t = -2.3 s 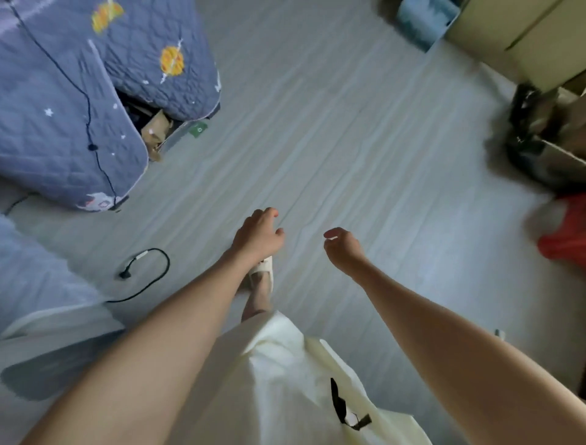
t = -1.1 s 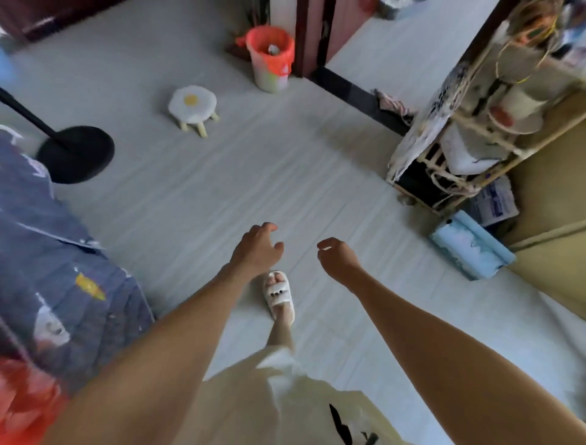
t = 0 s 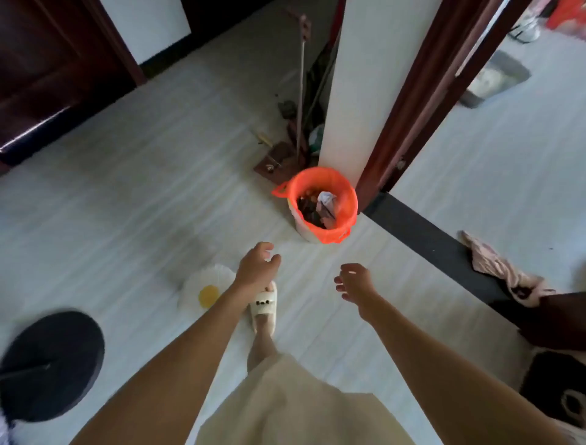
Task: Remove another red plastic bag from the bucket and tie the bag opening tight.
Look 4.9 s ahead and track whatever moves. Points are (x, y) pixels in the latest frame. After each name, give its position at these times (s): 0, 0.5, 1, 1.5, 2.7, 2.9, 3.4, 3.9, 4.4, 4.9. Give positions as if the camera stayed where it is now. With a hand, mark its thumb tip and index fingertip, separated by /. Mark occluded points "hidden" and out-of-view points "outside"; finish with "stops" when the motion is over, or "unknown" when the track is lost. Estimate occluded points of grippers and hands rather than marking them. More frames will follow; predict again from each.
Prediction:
red plastic trash bag: (321, 204) (321, 204) (322, 200) (323, 201) (307, 243) (306, 273) (307, 286) (316, 279) (316, 276) (320, 284)
left hand: (277, 255)/(273, 245) (286, 195)/(287, 199) (290, 188)/(289, 182) (298, 189)/(303, 184) (276, 207)/(273, 213) (284, 238)/(289, 236) (306, 254)/(305, 244) (301, 248)/(304, 252) (311, 280)/(310, 262) (309, 262)/(314, 262)
right hand: (342, 275)/(337, 266) (331, 221)/(331, 230) (345, 231)/(347, 231) (350, 205)/(347, 206) (360, 244)/(355, 241) (352, 267)/(349, 267) (330, 260)/(339, 251) (357, 273)/(353, 282) (327, 277)/(341, 263) (333, 282)/(336, 274)

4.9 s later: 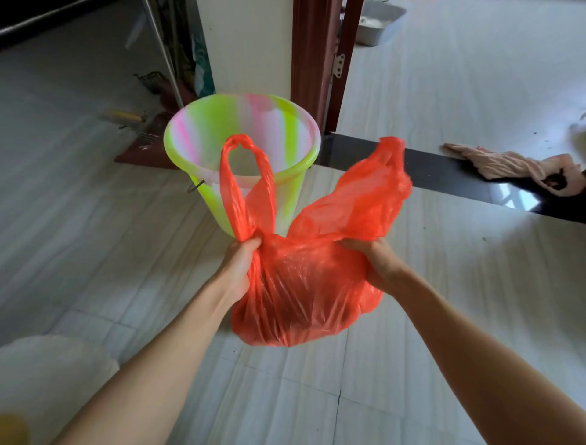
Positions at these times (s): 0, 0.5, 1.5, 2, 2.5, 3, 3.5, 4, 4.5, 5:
red plastic trash bag: (307, 275) (309, 288) (313, 301) (314, 305) (312, 308) (313, 310) (317, 312) stops
left hand: (264, 237)/(274, 236) (267, 235)/(273, 239) (300, 246)/(295, 254) (287, 250)/(299, 253) (287, 257)/(296, 264) (300, 263)/(306, 268) (308, 282)/(318, 286) (296, 271)/(307, 267) (312, 283)/(316, 269) (309, 281)/(309, 284)
right hand: (336, 246)/(332, 229) (333, 246)/(328, 249) (331, 255)/(318, 258) (335, 254)/(329, 256) (322, 254)/(323, 259) (320, 257)/(317, 252) (340, 271)/(332, 246) (320, 263)/(312, 274) (328, 259)/(311, 255) (343, 282)/(337, 234)

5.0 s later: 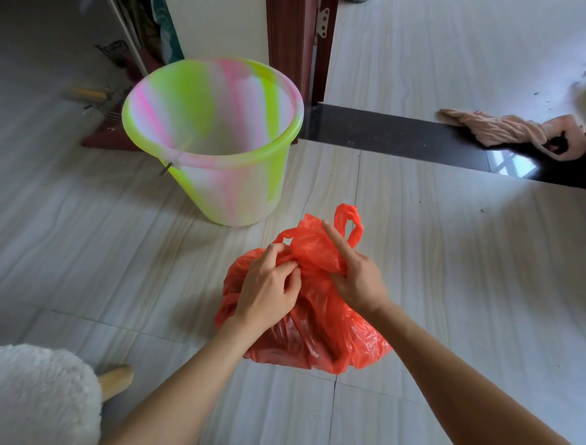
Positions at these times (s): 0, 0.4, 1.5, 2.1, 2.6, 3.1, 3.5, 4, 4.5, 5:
red plastic trash bag: (309, 303) (306, 305) (307, 302) (302, 298) (305, 297) (299, 289) (302, 292) (305, 291) (309, 288) (317, 288)
left hand: (297, 269)/(298, 272) (282, 266)/(293, 259) (295, 257)/(296, 246) (251, 233)/(258, 240) (241, 221)/(249, 230) (278, 232)/(273, 237) (274, 231)/(272, 238) (227, 255)/(218, 282) (220, 243)/(235, 263) (295, 263)/(277, 251)
right hand: (334, 269)/(326, 217) (306, 264)/(304, 274) (314, 251)/(312, 242) (306, 263)/(320, 238) (335, 238)/(327, 248) (311, 258)/(335, 224) (315, 268)/(330, 235) (366, 248)/(360, 240) (375, 245)/(379, 238) (352, 248)/(346, 250)

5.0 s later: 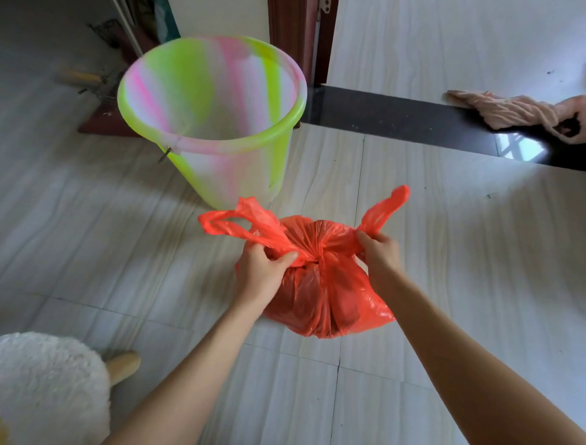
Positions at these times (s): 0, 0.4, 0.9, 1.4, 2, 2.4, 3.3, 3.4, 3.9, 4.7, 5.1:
red plastic trash bag: (320, 275) (321, 262) (298, 287) (280, 290) (276, 298) (280, 288) (285, 288) (286, 289) (302, 294) (302, 303) (282, 299)
left hand: (299, 251)/(280, 239) (272, 227)/(282, 233) (287, 228)/(293, 237) (328, 264)/(291, 237) (306, 260)/(301, 252) (267, 240)/(278, 241) (274, 242)/(288, 249) (270, 247)/(276, 248) (273, 240)/(287, 243) (295, 281)/(291, 266) (262, 285)/(275, 271)
right hand: (356, 235)/(350, 237) (359, 236)/(351, 233) (336, 261)/(328, 260) (360, 217)/(356, 221) (331, 230)/(321, 231) (373, 232)/(376, 227) (297, 261)/(287, 238) (309, 241)/(295, 237) (309, 244)/(296, 242) (311, 260)/(298, 234) (328, 254)/(318, 258)

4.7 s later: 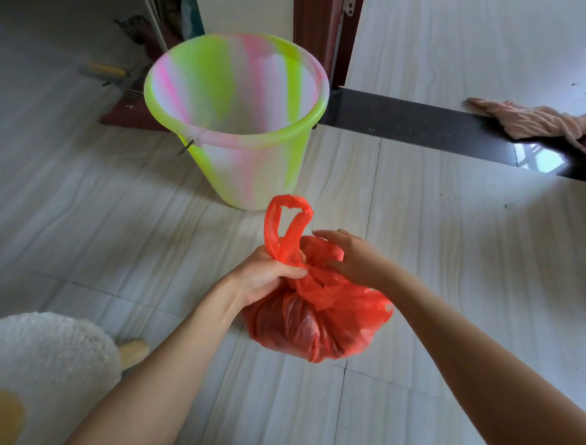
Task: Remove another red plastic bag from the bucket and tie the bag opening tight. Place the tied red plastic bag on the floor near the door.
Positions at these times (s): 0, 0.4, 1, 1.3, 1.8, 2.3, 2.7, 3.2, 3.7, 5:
red plastic trash bag: (313, 301) (294, 297) (296, 285) (293, 309) (313, 304) (309, 291) (306, 289) (316, 286) (342, 281) hidden
left hand: (308, 279)/(305, 263) (274, 281)/(288, 268) (282, 265)/(294, 271) (289, 261)/(292, 252) (317, 265)/(316, 255) (306, 268)/(306, 269) (304, 244)/(305, 247) (285, 253)/(285, 277) (292, 280)/(272, 264) unknown
right hand: (324, 259)/(312, 233) (342, 254)/(331, 258) (348, 266)/(340, 269) (335, 287)/(340, 291) (357, 271)/(353, 277) (319, 265)/(314, 235) (321, 269)/(338, 266) (357, 272)/(371, 277) (348, 292)/(342, 273) unknown

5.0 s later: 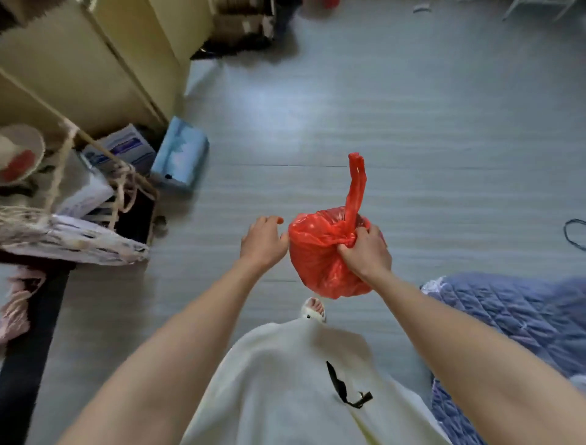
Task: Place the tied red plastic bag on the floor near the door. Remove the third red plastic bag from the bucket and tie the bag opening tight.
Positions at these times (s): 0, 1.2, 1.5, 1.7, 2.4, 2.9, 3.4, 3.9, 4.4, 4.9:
red plastic trash bag: (331, 251) outside outside outside outside outside outside outside outside hidden
left hand: (285, 231)/(278, 220) outside outside outside outside outside outside outside outside outside
right hand: (340, 240)/(354, 233) outside outside outside outside outside outside outside outside outside

